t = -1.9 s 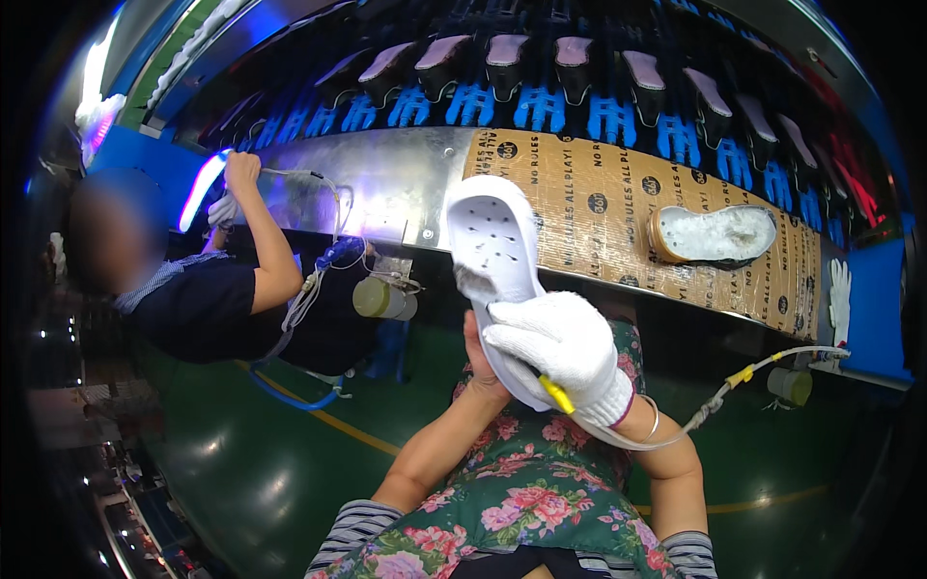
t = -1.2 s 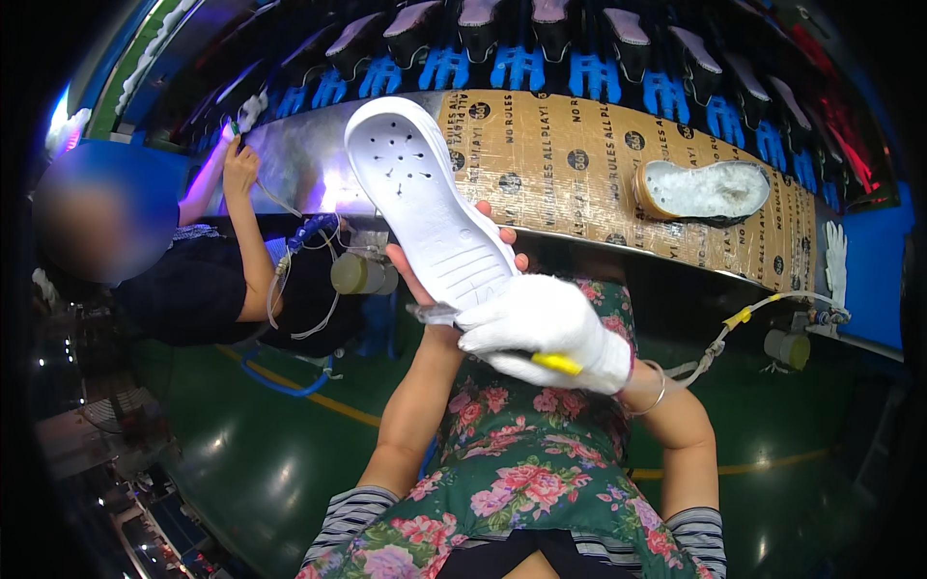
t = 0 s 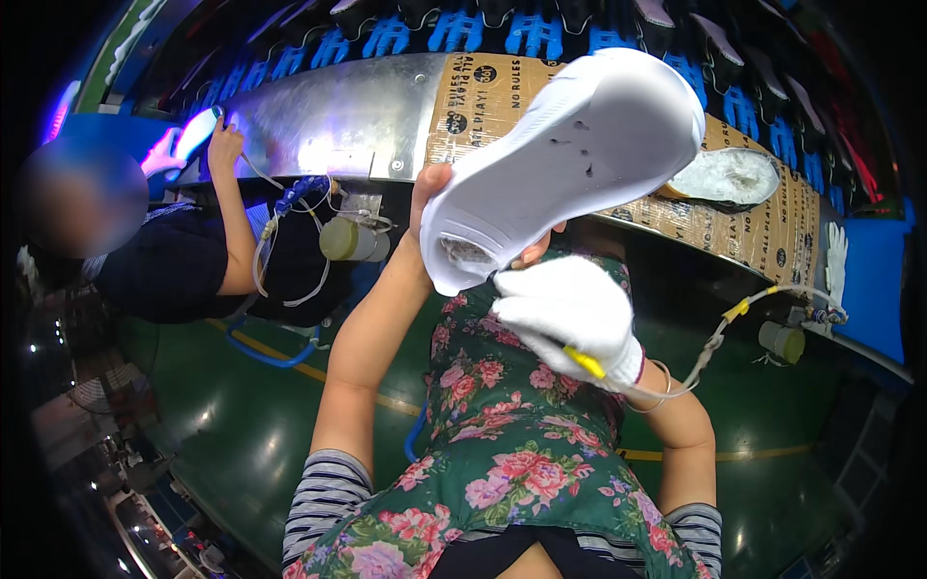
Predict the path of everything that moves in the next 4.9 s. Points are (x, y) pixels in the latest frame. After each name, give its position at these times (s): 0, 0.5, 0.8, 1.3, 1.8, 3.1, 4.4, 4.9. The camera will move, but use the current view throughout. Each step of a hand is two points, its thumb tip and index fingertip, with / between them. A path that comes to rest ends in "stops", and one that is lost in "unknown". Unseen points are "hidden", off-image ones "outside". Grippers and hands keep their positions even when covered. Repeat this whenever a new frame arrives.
glue brush with yellow band and hose: (539, 318) (517, 352) (523, 342) (535, 314) (626, 197) (635, 254) (654, 214) (523, 245)
white shoe sole: (550, 174) (568, 182) (550, 160) (524, 158) (526, 197) hidden hidden hidden
white shoe sole: hidden hidden hidden hidden hidden hidden (209, 54) (500, 305)
left hand: (416, 157)/(558, 174) (426, 167)/(568, 181) (414, 150)/(558, 161) (423, 147)/(546, 153) (454, 188)/(546, 188) unknown
right hand: (507, 326)/(498, 309) (502, 356)/(489, 347) (502, 346)/(493, 332) (508, 333)/(505, 315) (595, 194)/(596, 175) (614, 252)/(610, 234) (643, 207)/(641, 188) (507, 261)/(503, 236)

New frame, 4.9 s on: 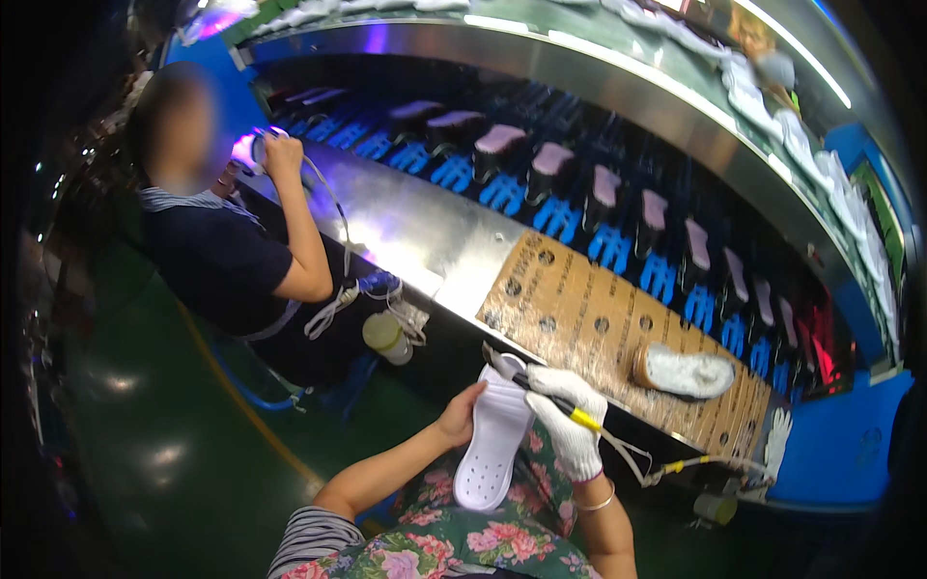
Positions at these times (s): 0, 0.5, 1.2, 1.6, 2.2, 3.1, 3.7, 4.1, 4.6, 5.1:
glue brush with yellow band and hose: (543, 394) (559, 400) (533, 412) (513, 439) (509, 438) (506, 441) (512, 432) (577, 389) (563, 391) (574, 387)
white shoe sole: (495, 434) (507, 397) (505, 397) (496, 374) (490, 348) (523, 352) (535, 374) (513, 283) (508, 377) (537, 391)
left hand: (481, 380)/(512, 389) (447, 366)/(527, 377) (453, 367)/(515, 366) (428, 343)/(508, 345) (408, 325)/(501, 363) (461, 299)/(541, 349) (533, 332)/(541, 359) (494, 265)/(531, 269) (451, 368)/(510, 372) (489, 392)/(533, 382)
right hand: (527, 402)/(532, 384) (542, 404)/(545, 384) (518, 411)/(517, 392) (504, 441)/(500, 424) (496, 439)/(493, 425) (490, 446)/(487, 432) (496, 441)/(493, 431) (569, 390)/(571, 374) (552, 391)/(554, 375) (561, 391)/(566, 370)

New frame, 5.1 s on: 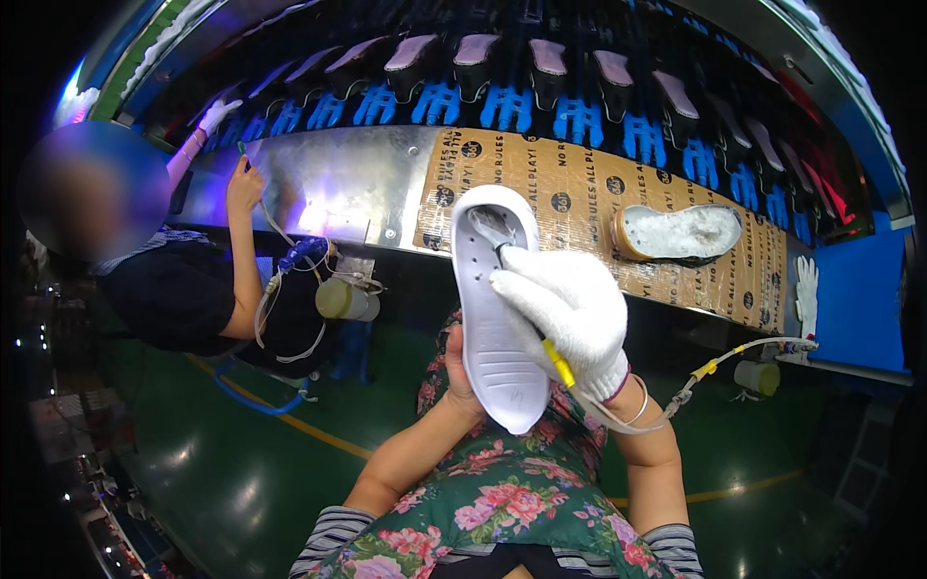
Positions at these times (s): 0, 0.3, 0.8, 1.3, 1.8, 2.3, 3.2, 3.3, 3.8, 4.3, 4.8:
glue brush with yellow band and hose: (526, 297) (522, 326) (503, 331) (501, 360) (492, 381) (512, 375) (507, 360) (497, 388) (565, 275) (660, 331) (608, 322)
white shoe sole: (497, 308) (483, 311) (468, 282) (442, 254) (451, 236) (505, 235) (499, 227) (492, 223) (502, 264) (513, 178) hidden
left hand: (448, 323)/(503, 292) (433, 329)/(494, 297) (405, 302)/(471, 268) (386, 280)/(472, 242) (380, 254)/(485, 223) (392, 244)/(520, 264) (388, 238)/(519, 243) (386, 232)/(518, 239) (437, 256)/(521, 258) (380, 223)/(526, 163) outside
right hand: (515, 305)/(504, 280) (504, 337)/(493, 315) (491, 331)/(481, 315) (483, 374)/(473, 358) (484, 388)/(465, 377) (491, 389)/(485, 376) (482, 377)/(477, 361) (478, 403)/(472, 387) (547, 278)/(540, 259) (643, 345)/(643, 329) (592, 324)/(589, 304)

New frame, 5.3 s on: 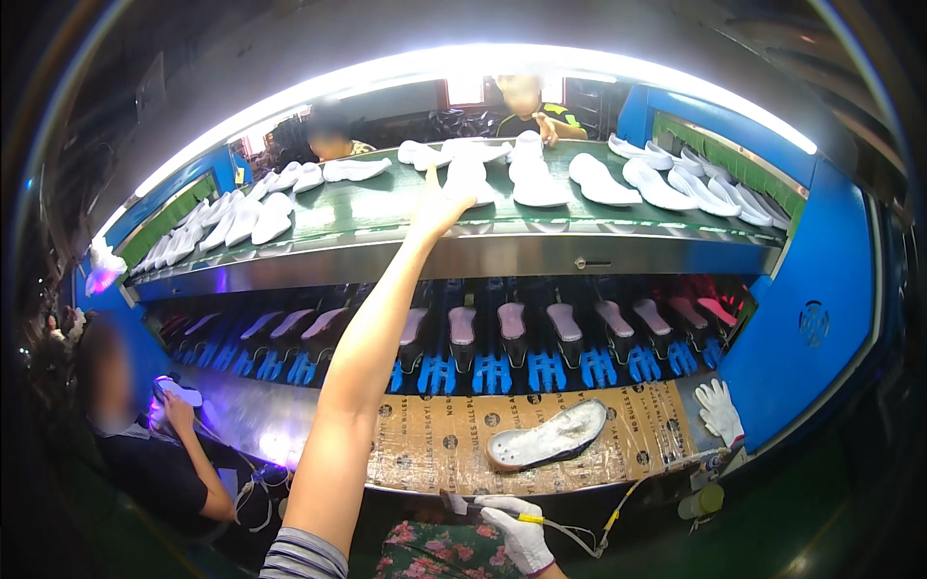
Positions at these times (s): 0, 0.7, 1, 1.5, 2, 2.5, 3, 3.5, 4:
glue brush with yellow band and hose: (497, 511) (479, 511) (476, 497) (406, 519) (412, 509) (411, 514) (397, 546) (399, 547) (390, 574)
white shoe sole: (272, 219) (251, 256) (261, 438) (407, 557) (401, 528) (393, 530) (383, 525) (357, 510) (341, 495)
left hand: (476, 193)/(427, 163) (229, 297)/(218, 282) (199, 418)/(190, 405) (372, 530)/(425, 533) (354, 514)/(415, 499) (353, 518)/(409, 499) (340, 510)/(395, 494) (308, 506)/(382, 493) (297, 495)/(361, 478)
right hand: (483, 513)/(479, 502) (464, 513)/(460, 503) (466, 499)/(462, 486) (392, 527)/(389, 513) (404, 517)/(394, 501) (401, 521)/(388, 504) (392, 554)/(374, 541) (391, 556)/(376, 541) (384, 577)/(367, 568)

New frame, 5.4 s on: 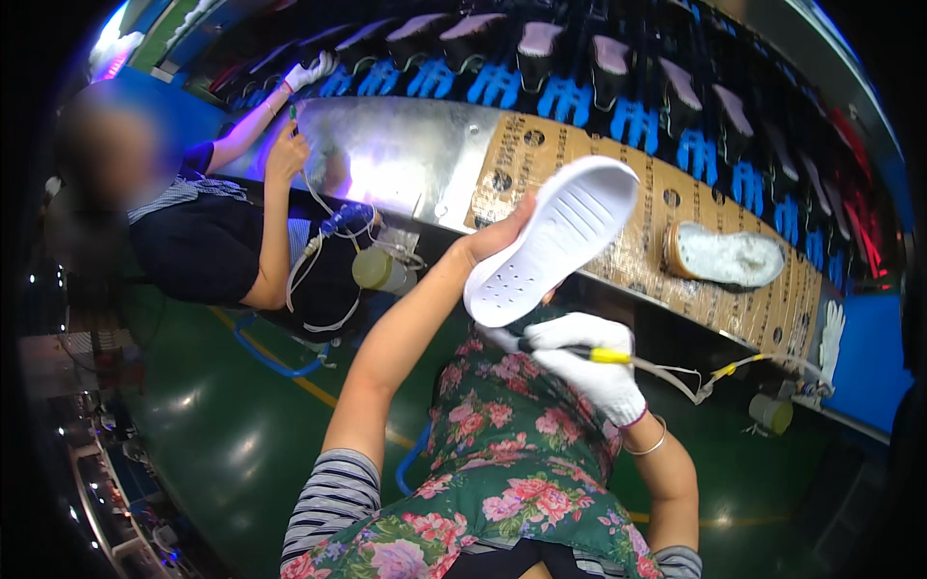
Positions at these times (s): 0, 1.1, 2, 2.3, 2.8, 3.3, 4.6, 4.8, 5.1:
glue brush with yellow band and hose: (558, 349) (593, 311) (569, 317) (570, 317) (524, 374) (543, 356) (530, 399) (542, 376) (542, 382)
white shoe sole: (550, 243) (533, 289) (518, 280) (504, 265) (491, 242) (502, 236) (589, 256) (575, 237) (562, 233)
left hand: (521, 190)/(581, 230) (472, 290)/(546, 276) (455, 289)/(527, 269) (450, 271)/(527, 245) (438, 257)/(527, 239) (430, 245)/(533, 228) (481, 230)/(588, 251) (469, 218)/(587, 240) (463, 212)/(578, 247)
right hand: (539, 357)/(536, 342) (569, 319)/(569, 295) (551, 330)/(552, 304) (549, 332)/(547, 311) (511, 381)/(502, 364) (523, 365)/(515, 353) (515, 408)/(507, 398) (523, 380)/(519, 370) (522, 392)/(520, 382)

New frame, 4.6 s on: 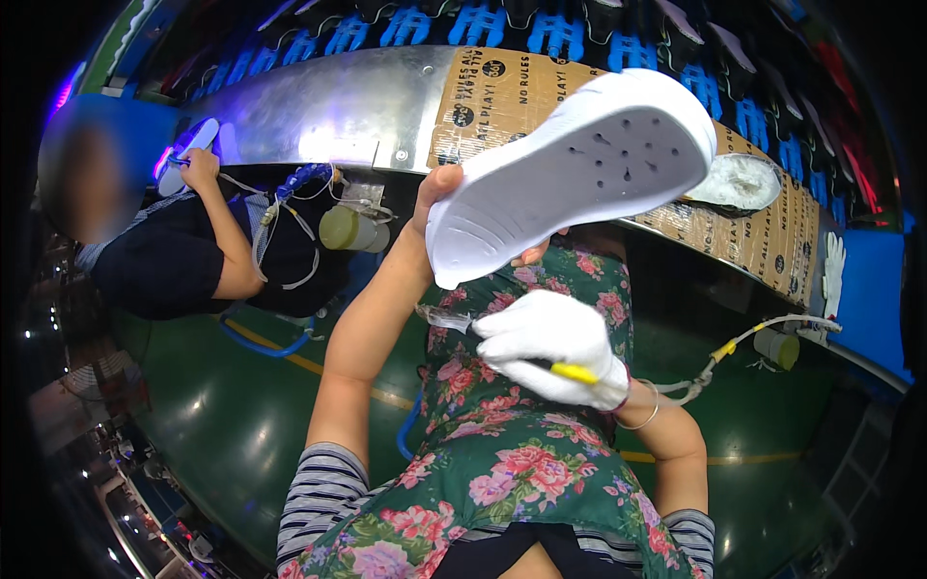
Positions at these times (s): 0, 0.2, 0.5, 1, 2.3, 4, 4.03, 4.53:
glue brush with yellow band and hose: (514, 346) (525, 318) (526, 326) (607, 213) (620, 254) (525, 247) (524, 245) (488, 279)
white shoe sole: (562, 177) (543, 158) (528, 157) (530, 187) hidden hidden hidden hidden
white shoe sole: hidden hidden hidden hidden hidden (482, 274) (481, 266) (489, 252)
left hand: (431, 161)/(561, 174) (417, 151)/(558, 162) (412, 147)/(549, 171) (461, 175)/(548, 188) unknown
right hand: (500, 358)/(487, 348) (505, 326)/(497, 314) (505, 339)/(501, 327) (585, 215)/(582, 195) (605, 252)/(602, 236) (505, 258)/(500, 238) (507, 258)/(502, 237) (485, 277)/(455, 253)

